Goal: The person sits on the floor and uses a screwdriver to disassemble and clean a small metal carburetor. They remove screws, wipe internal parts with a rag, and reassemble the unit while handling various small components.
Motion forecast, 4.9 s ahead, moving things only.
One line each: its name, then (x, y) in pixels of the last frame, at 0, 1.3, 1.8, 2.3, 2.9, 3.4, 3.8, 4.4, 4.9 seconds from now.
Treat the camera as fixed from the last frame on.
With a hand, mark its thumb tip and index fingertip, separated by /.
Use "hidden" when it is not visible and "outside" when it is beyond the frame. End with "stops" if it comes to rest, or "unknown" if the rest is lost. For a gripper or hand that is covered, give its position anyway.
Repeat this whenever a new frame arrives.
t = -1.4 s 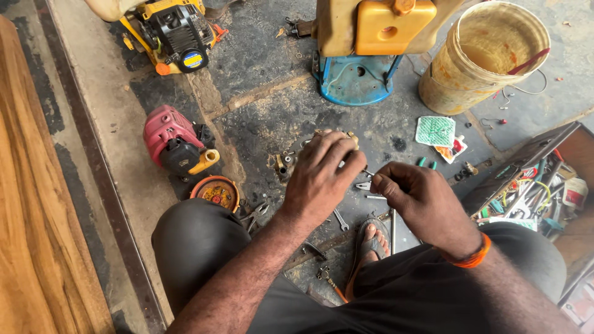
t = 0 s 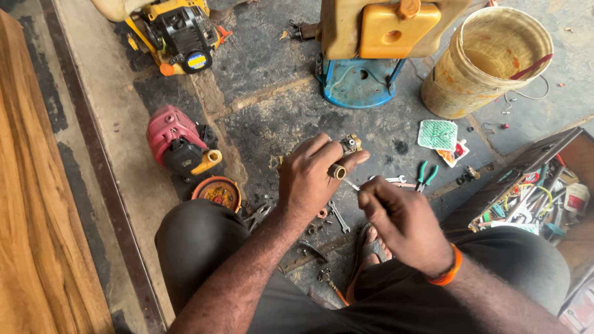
small screwdriver with dark green handle: (355, 187) (371, 192) (363, 191) (365, 190) (370, 188) (365, 186) (368, 189) (369, 190) (372, 197)
brass cylindrical fitting: (337, 172) (360, 187) (342, 177) (357, 189) (360, 184) (337, 174) (358, 187) (360, 185) (350, 189)
left hand: (363, 158)/(333, 165) (380, 175)/(354, 180) (365, 165)/(339, 176) (368, 171)/(350, 174) (371, 169)/(351, 176) (357, 157)/(337, 168) (370, 169)/(351, 175) (372, 169)/(354, 177) (365, 183)/(351, 179)
right hand: (366, 200)/(368, 204) (373, 204)/(381, 206) (372, 203)/(376, 205) (366, 198)/(369, 215) (375, 197)/(379, 208) (376, 198)/(378, 203) (368, 197)/(374, 211) (371, 201)/(381, 209) (368, 210)/(373, 202)

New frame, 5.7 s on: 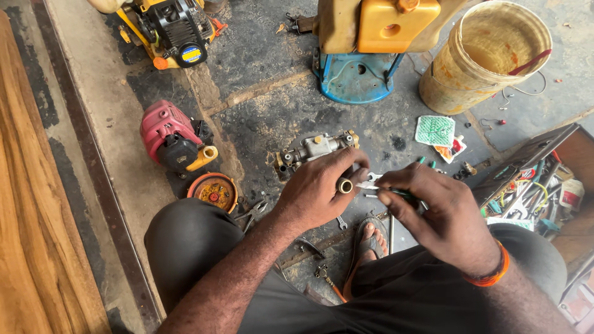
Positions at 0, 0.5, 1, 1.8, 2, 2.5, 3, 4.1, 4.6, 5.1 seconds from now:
small screwdriver with dark green handle: (382, 189) (389, 183) hidden hidden hidden hidden (388, 185) (385, 198) (370, 194) (378, 197)
brass cylindrical fitting: (344, 186) (356, 183) (350, 191) (355, 191) (355, 193) (368, 202) (339, 183) (359, 195) (345, 188) (352, 191)
left hand: (365, 179)/(363, 167) (359, 186)/(360, 171) (353, 192)/(348, 181) (353, 193)/(353, 174) (353, 195)/(351, 178) (379, 210)/(361, 197) (363, 187)/(333, 180) (368, 187)/(357, 185) (359, 195)/(349, 177) (365, 195)/(361, 179)
right hand: (383, 199)/(386, 184) (379, 197)/(371, 178) (363, 200)/(356, 183) (360, 199)/(367, 191) (361, 202)/(362, 193) (385, 215)/(382, 199) (400, 192)/(400, 184) (384, 208)/(388, 199) (374, 204)/(381, 194) (382, 205)/(385, 199)

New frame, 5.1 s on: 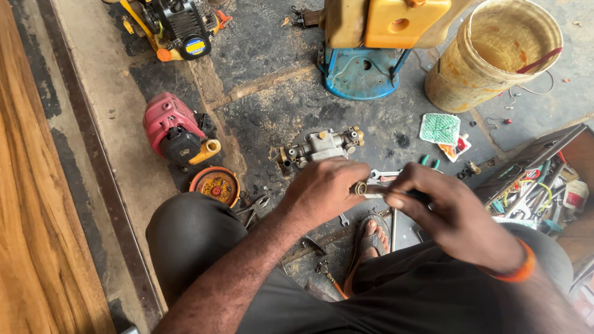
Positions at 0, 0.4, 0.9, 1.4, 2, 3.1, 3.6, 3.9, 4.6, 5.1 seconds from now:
small screwdriver with dark green handle: (386, 195) (392, 179) (381, 185) (388, 179) (384, 185) (377, 188) (379, 186) (387, 181) (380, 184) (406, 168)
brass cylindrical fitting: (358, 188) (354, 182) (355, 181) (355, 182) (355, 181) (352, 181) (357, 184) (356, 180) (359, 182) (352, 175)
left hand: (371, 193)/(367, 177) (373, 185)/(356, 172) (356, 181)/(351, 172) (361, 187)/(355, 171) (358, 182)/(353, 169) (352, 184)/(348, 172) (356, 185)/(354, 173) (356, 186)/(354, 169) (361, 185)/(355, 174) (358, 177)/(353, 160)
right hand: (390, 203)/(393, 197) (387, 190)/(388, 179) (364, 197)/(366, 181) (374, 191)/(372, 182) (368, 196)/(370, 177) (364, 196)/(366, 180) (369, 197)/(378, 180) (376, 189)/(385, 178) (372, 194)/(378, 178) (397, 179)/(396, 169)

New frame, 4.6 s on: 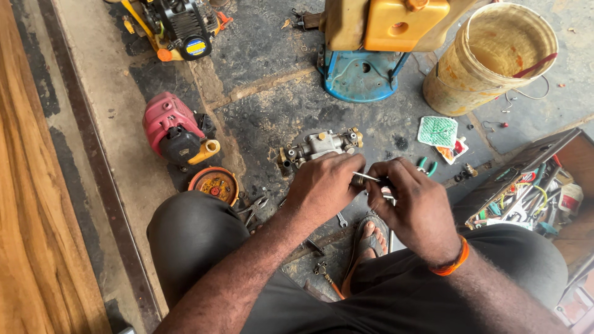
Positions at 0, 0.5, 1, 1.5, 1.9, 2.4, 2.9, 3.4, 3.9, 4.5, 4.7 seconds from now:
small screwdriver with dark green handle: (380, 181) (405, 166) (386, 181) (382, 170) (391, 155) (379, 169) (378, 174) (382, 161) (403, 150) (395, 158) (387, 154)
brass cylindrical fitting: (358, 180) (351, 173) (360, 178) (354, 175) (360, 166) (348, 173) (347, 171) (349, 159) (365, 141) (356, 162) (348, 155)
dirty stringy cleaning rag: hidden hidden hidden hidden hidden hidden hidden hidden (342, 182) (324, 200) (325, 196)
left hand: (360, 183)/(354, 172) (358, 175)/(353, 158) (361, 182)/(360, 167) (354, 183)/(358, 156) (357, 175)/(354, 158) (347, 180)/(355, 156) (352, 181)/(358, 155) (354, 168)/(355, 147) (367, 147)/(366, 139) (345, 143)/(351, 155) (337, 132)/(346, 151)
right hand: (371, 190)/(378, 175) (396, 176)/(395, 167) (372, 188)/(378, 176) (372, 177)/(373, 174) (387, 165)/(382, 172) (359, 183)/(372, 172) (363, 182)/(370, 182) (374, 169)/(372, 173) (386, 159)/(385, 159) (374, 167)/(377, 167) (366, 164)/(367, 167)

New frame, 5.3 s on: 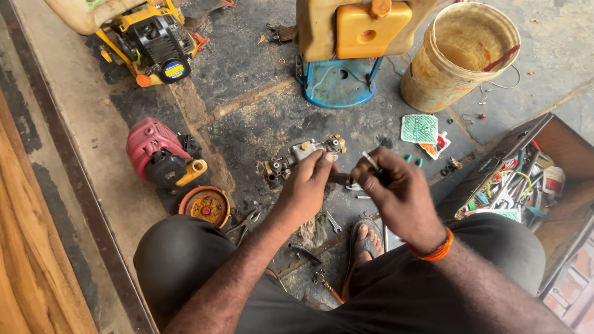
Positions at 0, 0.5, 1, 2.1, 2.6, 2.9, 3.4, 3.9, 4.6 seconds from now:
small screwdriver with dark green handle: (378, 168) (364, 191) (358, 196) (353, 174) (368, 174) (359, 178) (365, 174) (357, 180) (369, 168)
brass cylindrical fitting: (341, 178) (333, 177) (328, 180) (325, 173) (329, 173) (330, 175) (331, 178) (323, 177) (341, 182)
dirty stringy cleaning rag: (314, 227) (309, 221) (320, 221) hidden (308, 215) (310, 220) (313, 227) (304, 224) hidden
left hand: (328, 157)/(333, 173) (322, 152)/(328, 169) (323, 146)/(331, 171) (313, 146)/(316, 161) (314, 145)/(323, 166) (316, 149)/(320, 163) (315, 151)/(322, 165) (309, 152)/(315, 161) (344, 193)/(335, 178)
right hand: (357, 181)/(360, 181) (347, 197)/(350, 198) (343, 203)/(342, 196) (343, 179)/(336, 186) (349, 189)/(348, 185) (346, 186)/(346, 186) (346, 181)/(352, 180) (342, 188)/(345, 185) (365, 178)/(361, 182)

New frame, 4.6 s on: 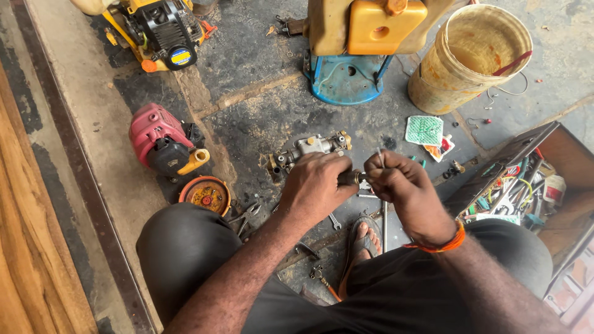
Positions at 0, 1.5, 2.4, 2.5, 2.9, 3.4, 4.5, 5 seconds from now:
small screwdriver with dark green handle: (382, 163) (383, 160) (404, 157) (404, 158) (399, 178) (390, 178) (386, 166) (376, 157)
brass cylindrical fitting: (351, 177) (346, 171) (348, 172) (348, 173) (359, 170) stops
left hand: (353, 188)/(344, 172) (345, 178)/(339, 170) (356, 186)/(342, 169) (357, 184)/(344, 166) (365, 185)/(356, 178) (356, 176)/(358, 158) (351, 152)/(348, 170) (352, 155)/(345, 167)
right hand: (378, 174)/(373, 178) (372, 166)/(370, 178) (386, 167)/(384, 149) (380, 168)/(379, 146) (375, 179)/(368, 160) (374, 181)/(376, 169) (366, 172)/(372, 155) (362, 162)/(360, 170)

